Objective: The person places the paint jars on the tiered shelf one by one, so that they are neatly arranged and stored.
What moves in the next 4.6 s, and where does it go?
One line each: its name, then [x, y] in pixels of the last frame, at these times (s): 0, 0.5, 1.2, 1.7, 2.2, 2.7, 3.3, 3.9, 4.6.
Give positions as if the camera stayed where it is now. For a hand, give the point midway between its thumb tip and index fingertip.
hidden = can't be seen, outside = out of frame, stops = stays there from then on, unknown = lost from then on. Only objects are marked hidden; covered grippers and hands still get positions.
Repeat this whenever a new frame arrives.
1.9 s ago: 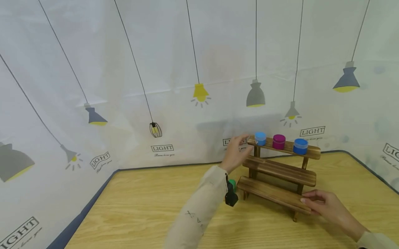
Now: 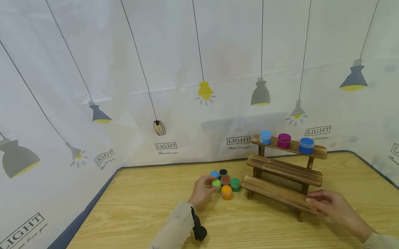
lime green paint jar: [216, 185] [215, 186] [213, 192] [213, 197] [214, 197] [214, 197] [208, 191] [229, 195] [271, 202]
left hand: [218, 180] [217, 181] [215, 188] [216, 192] [216, 190] [216, 191] [211, 186] [231, 191] [271, 196]

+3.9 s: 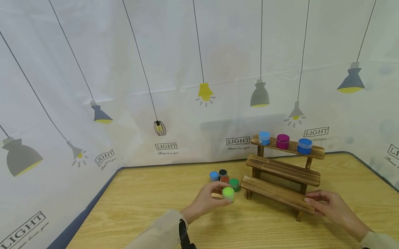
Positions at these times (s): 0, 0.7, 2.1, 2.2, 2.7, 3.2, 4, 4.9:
lime green paint jar: [228, 194] [269, 202] [297, 171] stops
left hand: [230, 190] [270, 196] [296, 167] [296, 167] [296, 166] [297, 166] [289, 162] [232, 179]

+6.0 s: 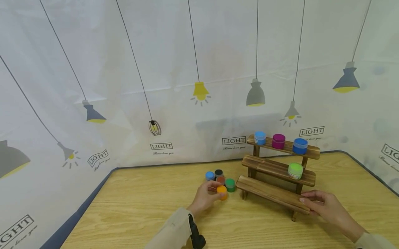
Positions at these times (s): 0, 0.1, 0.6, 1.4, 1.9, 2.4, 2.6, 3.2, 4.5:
orange paint jar: [222, 192] [222, 192] [218, 194] [214, 195] [214, 195] [214, 194] [214, 194] [221, 197] [266, 168]
left hand: [223, 186] [223, 186] [219, 188] [216, 188] [216, 189] [216, 188] [216, 187] [224, 191] [268, 164]

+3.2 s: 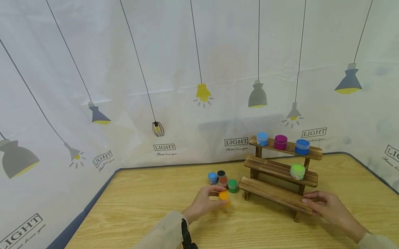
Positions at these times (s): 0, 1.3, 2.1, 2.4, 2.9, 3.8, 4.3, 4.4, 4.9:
orange paint jar: [224, 198] [269, 169] [271, 165] [272, 166] [275, 166] stops
left hand: [226, 191] [270, 164] [271, 160] [272, 161] [275, 162] [273, 161] [263, 165] [261, 168] [251, 178]

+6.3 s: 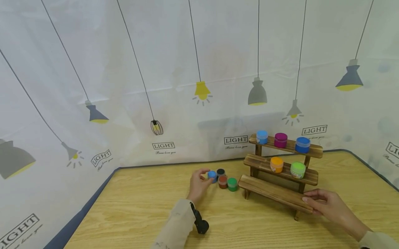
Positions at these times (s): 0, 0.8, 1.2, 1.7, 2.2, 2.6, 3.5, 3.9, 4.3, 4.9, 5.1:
sky blue paint jar: [212, 177] [212, 177] [211, 177] [211, 178] [211, 183] [210, 185] [211, 185] [209, 183] [211, 184] [226, 179] [233, 174]
left hand: [212, 172] [213, 171] [214, 172] [213, 174] [213, 177] [212, 180] [212, 179] [211, 178] [213, 179] [227, 174] [234, 169]

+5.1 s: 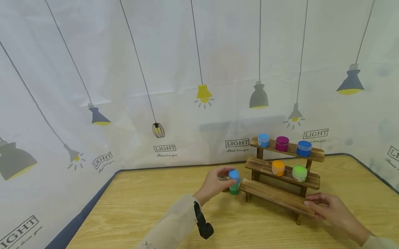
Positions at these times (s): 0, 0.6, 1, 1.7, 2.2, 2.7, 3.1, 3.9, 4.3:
sky blue paint jar: [234, 177] [247, 166] [253, 163] [256, 162] stops
left hand: [235, 172] [248, 163] [253, 160] [256, 157] [256, 157] [257, 158] [257, 157] [244, 161] [229, 166]

